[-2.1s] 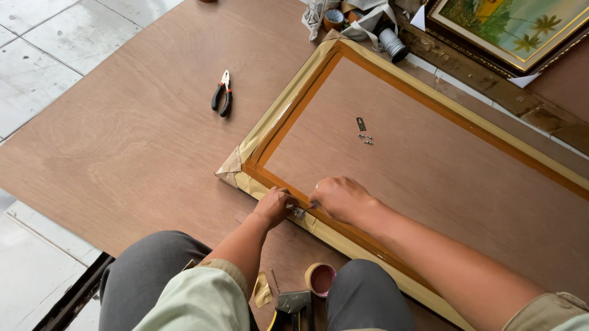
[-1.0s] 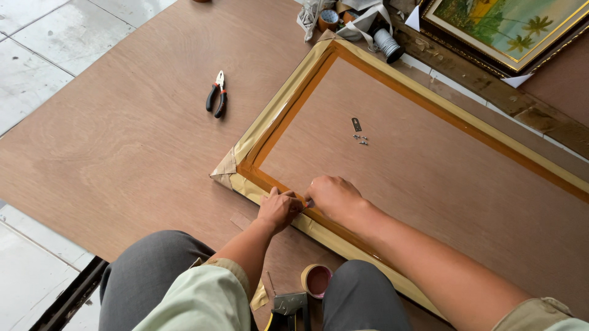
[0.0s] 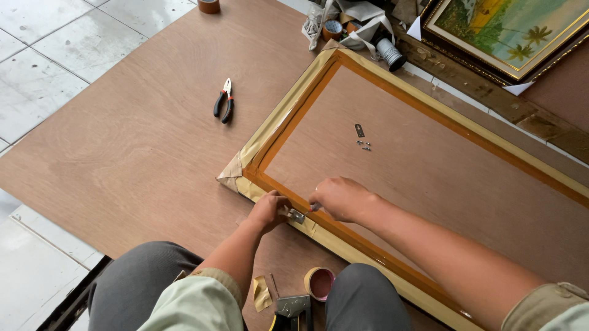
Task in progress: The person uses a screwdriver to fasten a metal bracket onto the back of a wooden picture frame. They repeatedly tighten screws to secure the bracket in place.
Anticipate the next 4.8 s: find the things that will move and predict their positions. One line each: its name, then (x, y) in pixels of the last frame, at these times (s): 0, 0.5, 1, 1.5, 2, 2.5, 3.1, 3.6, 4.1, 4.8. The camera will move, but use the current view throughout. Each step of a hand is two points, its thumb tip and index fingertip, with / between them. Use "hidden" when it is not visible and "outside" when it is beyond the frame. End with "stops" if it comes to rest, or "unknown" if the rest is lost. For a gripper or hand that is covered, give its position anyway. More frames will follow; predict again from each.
red and gray handled screwdriver: (314, 207) (314, 207) (336, 191) (328, 208) (318, 214) (326, 217) (337, 226) (336, 226) (333, 228) (335, 234)
left hand: (286, 219)/(291, 208) (301, 217)/(300, 219) (296, 213)/(295, 209) (271, 248)/(273, 245) (272, 249)/(275, 248) (284, 217)/(283, 213) (304, 261)/(302, 222) (309, 260)/(304, 222) (310, 264)/(303, 222) (301, 220)/(305, 222)
right hand: (329, 206)/(319, 207) (318, 206)/(312, 207) (352, 200)/(353, 194) (317, 222)/(317, 218) (312, 233)/(308, 228) (322, 236)/(318, 231) (339, 245)/(333, 239) (338, 245)/(333, 237) (336, 245)/(333, 241) (349, 239)/(345, 235)

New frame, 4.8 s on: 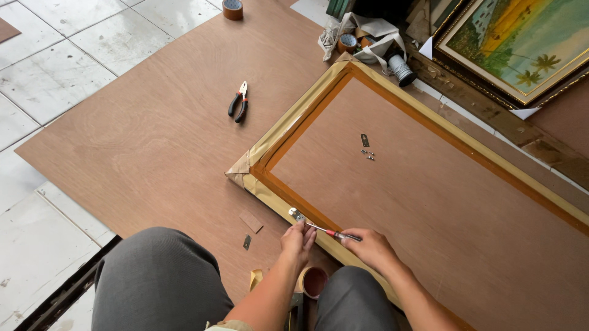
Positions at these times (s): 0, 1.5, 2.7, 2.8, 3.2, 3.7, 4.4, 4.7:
red and gray handled screwdriver: (331, 234) (332, 235) (318, 222) (317, 221) (315, 219) (313, 216) stops
left hand: (301, 219)/(305, 221) (309, 221)/(312, 223) (309, 222)/(308, 221) (308, 222)/(308, 220) (307, 222)/(308, 221) (306, 220)/(307, 221) (294, 245)/(298, 224) (298, 254)/(300, 222)
right hand: (344, 239)/(341, 235) (344, 243)/(346, 242) (329, 228)/(324, 223) (327, 228)/(322, 223) (327, 223)/(318, 218) (326, 219)/(316, 215) (324, 210)/(316, 215) (318, 212)/(317, 216)

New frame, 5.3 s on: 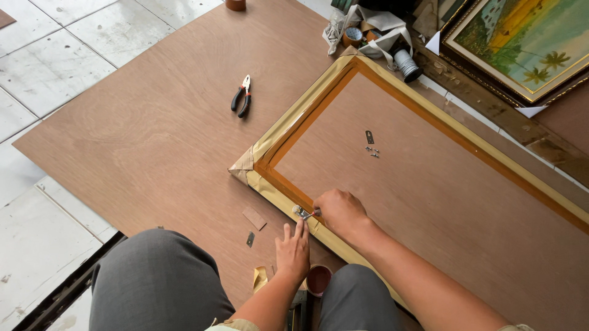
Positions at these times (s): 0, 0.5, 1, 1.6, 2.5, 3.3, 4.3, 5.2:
left hand: (303, 255)/(305, 221) (305, 257)/(305, 221) (279, 222)/(282, 216) (281, 237)/(300, 216) (280, 238)/(300, 223) (278, 240)/(301, 223) (278, 241)/(299, 223) (282, 235)/(299, 223)
right hand: (327, 212)/(318, 215) (317, 210)/(317, 213) (330, 215)/(327, 212) (321, 211)/(330, 218) (323, 219)/(325, 218) (339, 209)/(333, 204) (331, 208)/(329, 203) (334, 202)/(326, 197)

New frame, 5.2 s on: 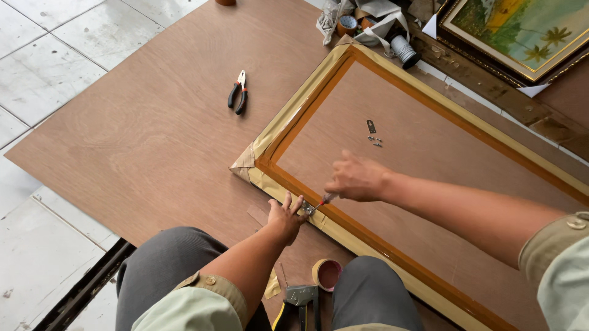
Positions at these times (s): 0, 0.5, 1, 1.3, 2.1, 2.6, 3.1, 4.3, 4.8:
right hand: (341, 194)/(332, 189) (342, 200)/(335, 193) (339, 200)/(332, 194) (307, 192)/(331, 177) (327, 194)/(336, 198) (330, 197)/(343, 196) (328, 194)/(340, 201) (324, 192)/(331, 197) (332, 184)/(340, 192)

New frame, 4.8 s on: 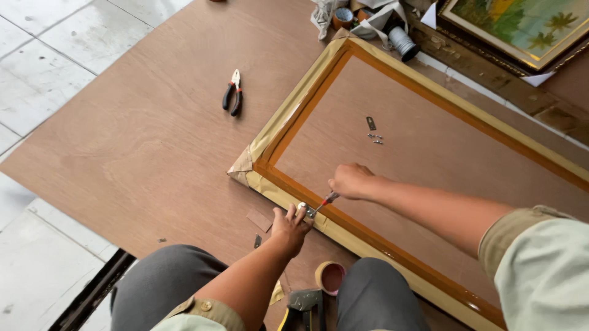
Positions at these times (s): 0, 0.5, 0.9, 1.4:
right hand: (331, 186)/(340, 194) (329, 201)/(330, 200) (339, 205)/(335, 204) (338, 198)/(324, 199)

